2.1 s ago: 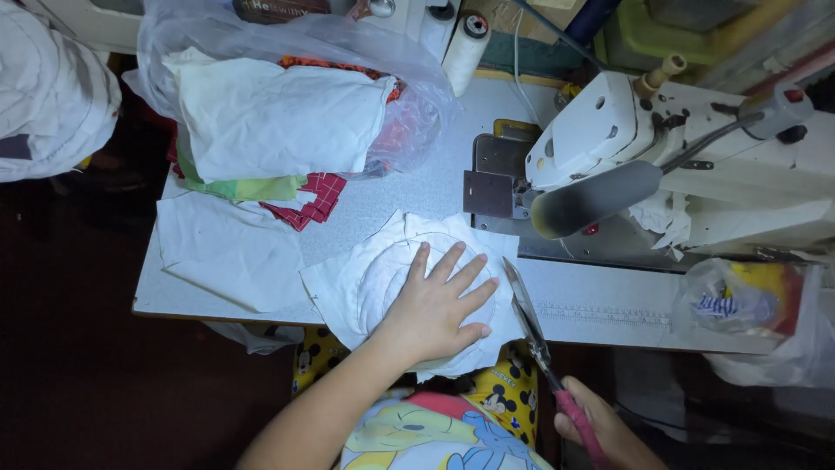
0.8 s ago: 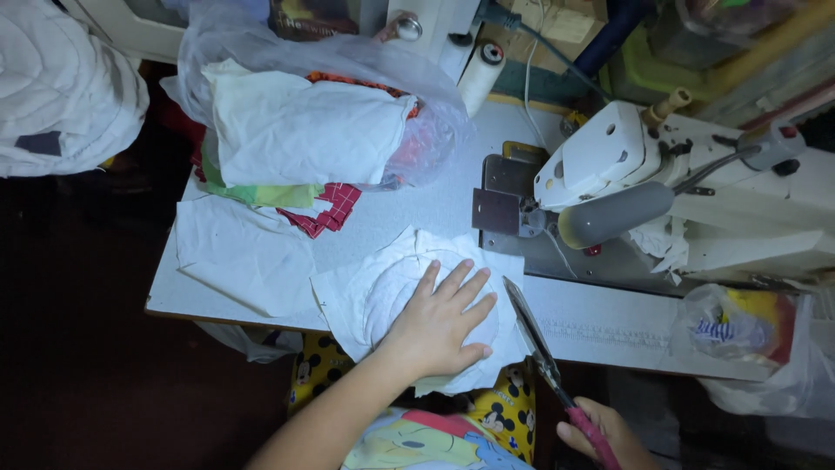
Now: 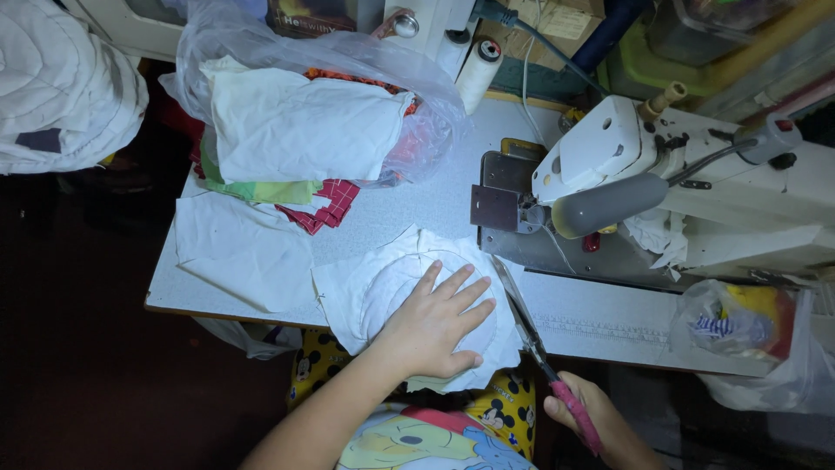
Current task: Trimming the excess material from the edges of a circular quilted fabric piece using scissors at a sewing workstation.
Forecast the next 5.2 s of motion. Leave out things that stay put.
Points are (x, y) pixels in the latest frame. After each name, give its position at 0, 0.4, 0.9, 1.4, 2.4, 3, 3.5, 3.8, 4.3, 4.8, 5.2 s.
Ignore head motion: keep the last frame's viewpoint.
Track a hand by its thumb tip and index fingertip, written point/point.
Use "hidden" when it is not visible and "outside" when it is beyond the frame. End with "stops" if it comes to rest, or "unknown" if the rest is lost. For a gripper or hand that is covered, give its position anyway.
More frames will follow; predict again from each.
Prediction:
round white quilted fabric piece: (423, 308) (423, 311) (417, 318) (411, 324) (410, 325) (412, 325) (413, 325) (414, 328) (444, 310) (433, 321) (427, 317)
scissors with pink and black handles: (538, 350) (541, 354) (549, 363) (538, 359) (540, 354) (540, 350) (531, 338) (536, 343) (589, 361) (566, 375) (566, 388)
left hand: (483, 362)/(492, 303) (488, 359)/(490, 299) (482, 350)/(478, 290) (479, 351)/(474, 293) (477, 352)/(476, 298) (477, 356)/(477, 303) (476, 358)/(477, 308) (476, 361)/(480, 313) (492, 367)/(513, 338) (474, 397)/(487, 318) (495, 410)/(506, 320)
right hand: (540, 397)/(559, 410) (540, 401)/(563, 413) (564, 419)/(566, 426) (559, 415)/(562, 418) (544, 405)/(569, 409) (555, 401)/(566, 404) (543, 386)/(567, 389) (544, 391)/(574, 394) (589, 408)/(611, 423) (580, 440)/(598, 441) (583, 450)/(605, 454)

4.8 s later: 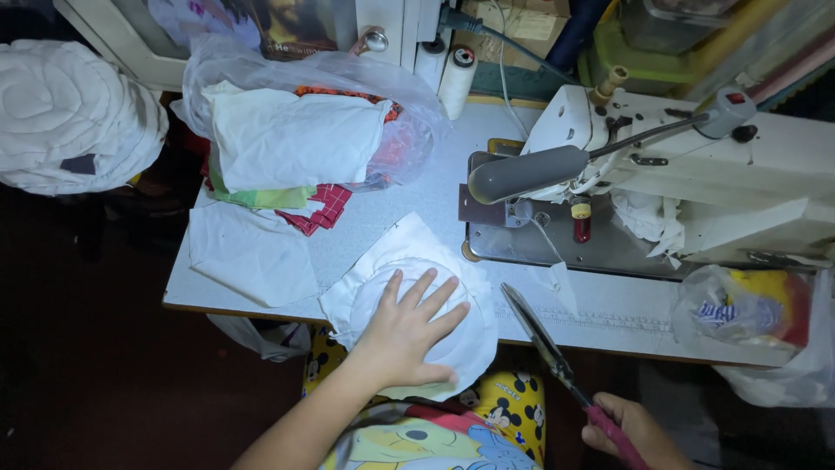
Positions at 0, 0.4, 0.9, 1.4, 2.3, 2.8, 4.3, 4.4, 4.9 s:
scissors with pink and black handles: (560, 366) (560, 379) (543, 383) (523, 367) (524, 373) (524, 377) (536, 375) (535, 374) (532, 357)
left hand: (457, 382)/(466, 305) (480, 396)/(487, 308) (456, 356)/(475, 312) (464, 371)/(487, 331) (463, 372)/(489, 332) (463, 372)/(489, 335) (450, 375)/(484, 348) (449, 380)/(486, 356) (469, 373)/(472, 321)
right hand: (575, 430)/(594, 431) (578, 440)/(601, 444) (566, 442)/(562, 448) (532, 418)/(512, 409) (526, 431)/(522, 428) (520, 442)/(524, 438) (548, 433)/(538, 435) (549, 432)/(546, 437) (547, 416)/(568, 416)

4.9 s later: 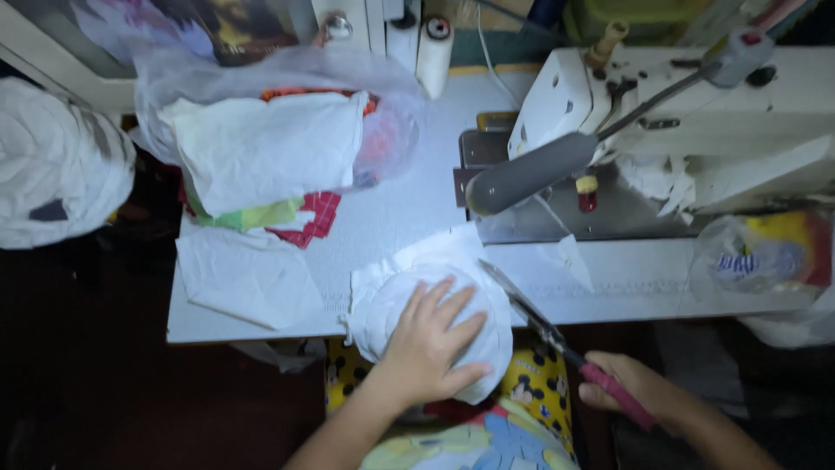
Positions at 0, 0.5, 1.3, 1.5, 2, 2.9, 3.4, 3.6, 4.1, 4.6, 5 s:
scissors with pink and black handles: (552, 336) (559, 330) (557, 328) (559, 331) (535, 315) (542, 322) (550, 325) (560, 333) (539, 317) (543, 319) (548, 320)
left hand: (492, 370)/(488, 313) (478, 347)/(479, 302) (477, 347)/(479, 306) (469, 339)/(478, 308) (468, 356)/(480, 326) (446, 343)/(473, 329) (478, 356)/(476, 304) (475, 358)/(483, 303) (473, 359)/(484, 302) (469, 358)/(483, 302) (463, 364)/(482, 312)
right hand: (576, 394)/(596, 390) (584, 385)/(606, 382) (577, 385)/(609, 381) (579, 383)/(612, 379) (562, 365)/(580, 364) (562, 376)/(573, 374) (569, 380)/(603, 378) (579, 388)/(604, 390) (553, 371)/(567, 370) (552, 374)/(586, 373) (559, 378)/(589, 379)

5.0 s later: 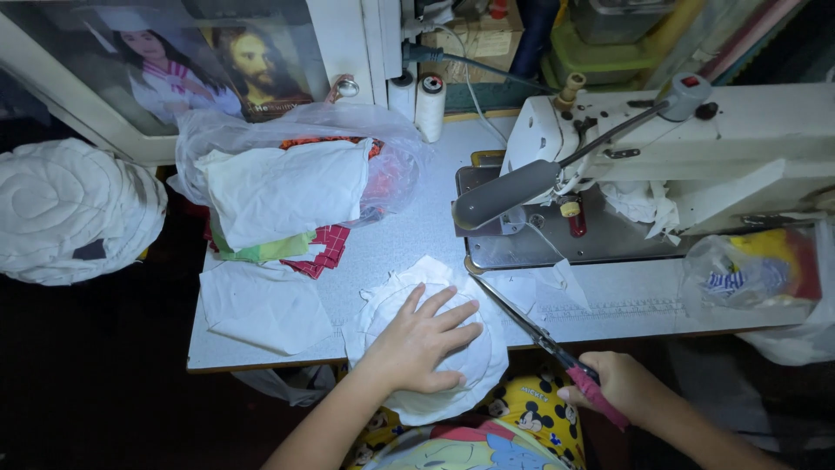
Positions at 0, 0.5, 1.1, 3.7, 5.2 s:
round white quilted fabric piece: (428, 341) (420, 319) (411, 306) (417, 319) (401, 324)
scissors with pink and black handles: (545, 341) (606, 353) (637, 346) (613, 258) (630, 326)
white fabric scraps: (566, 279) (566, 279) (581, 311) hidden hidden
left hand: (463, 382)/(479, 330) (491, 331)/(490, 300) (566, 301)/(582, 299) (473, 312)/(461, 281) (462, 337)/(461, 301)
right hand: (559, 396)/(587, 396) (620, 404)/(641, 419) (630, 397)/(665, 408) (762, 336)/(762, 315) (615, 385)/(651, 392)

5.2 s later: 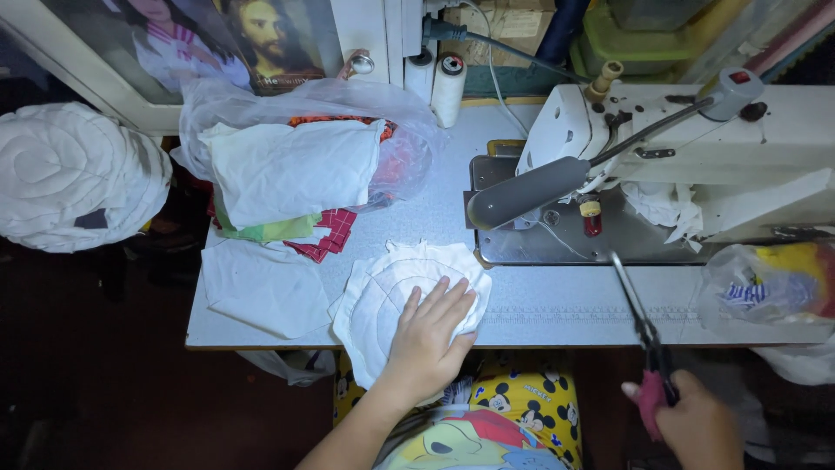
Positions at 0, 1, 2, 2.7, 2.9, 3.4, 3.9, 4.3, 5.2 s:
round white quilted fabric piece: (410, 313) (425, 329) (428, 330) (430, 330) (430, 330) (430, 334) (429, 336) stops
scissors with pink and black handles: (646, 332) (542, 373) (546, 378) (549, 384) (548, 383) (551, 376) (536, 354) (541, 356) (554, 353)
left hand: (472, 333)/(474, 295) (489, 373)/(500, 335) (491, 376)/(504, 342) (493, 378)/(505, 344) (494, 379)/(505, 345) (492, 381)/(504, 350) (491, 386)/(505, 356) (490, 387)/(503, 358) (484, 392)/(504, 371)
right hand: (626, 391)/(663, 401) (565, 441)/(542, 425) (565, 451)/(548, 434) (556, 448)/(550, 444) (558, 450)/(558, 452) (569, 438)/(554, 433) (549, 415)/(540, 407) (550, 416)/(557, 419) (578, 406)/(588, 407)

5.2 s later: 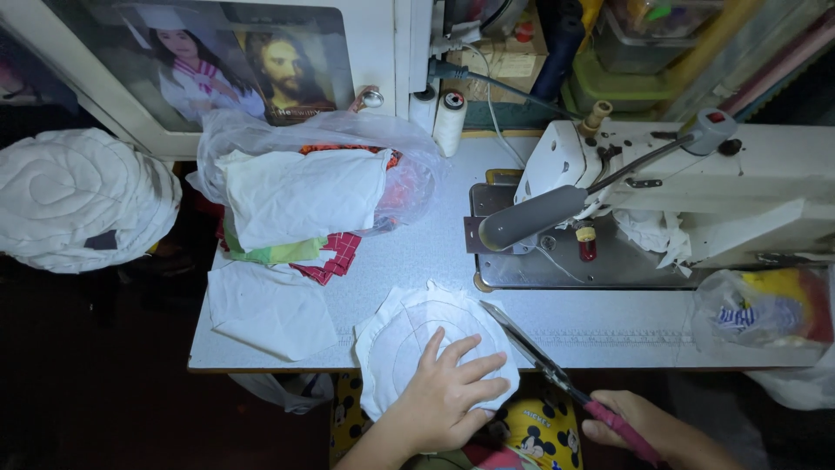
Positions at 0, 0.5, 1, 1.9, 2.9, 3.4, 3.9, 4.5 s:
round white quilted fabric piece: (434, 359) (433, 357) (429, 356) (425, 336) (422, 335) (421, 335) (422, 336) (423, 329)
scissors with pink and black handles: (553, 373) (542, 353) (548, 350) (547, 343) (545, 342) (531, 327) (533, 328) (624, 326)
left hand: (487, 411)/(506, 389) (486, 413)/(502, 392) (478, 405)/(490, 398) (472, 387)/(481, 325) (468, 379)/(482, 333) (461, 381)/(484, 341) (459, 382)/(485, 345) (470, 372)/(470, 347)
right hand: (579, 426)/(589, 428) (560, 405)/(583, 400) (564, 401)/(603, 396) (569, 390)/(590, 387) (562, 388)/(587, 389) (552, 371)/(570, 369) (551, 378)/(579, 375) (623, 389)/(657, 387)

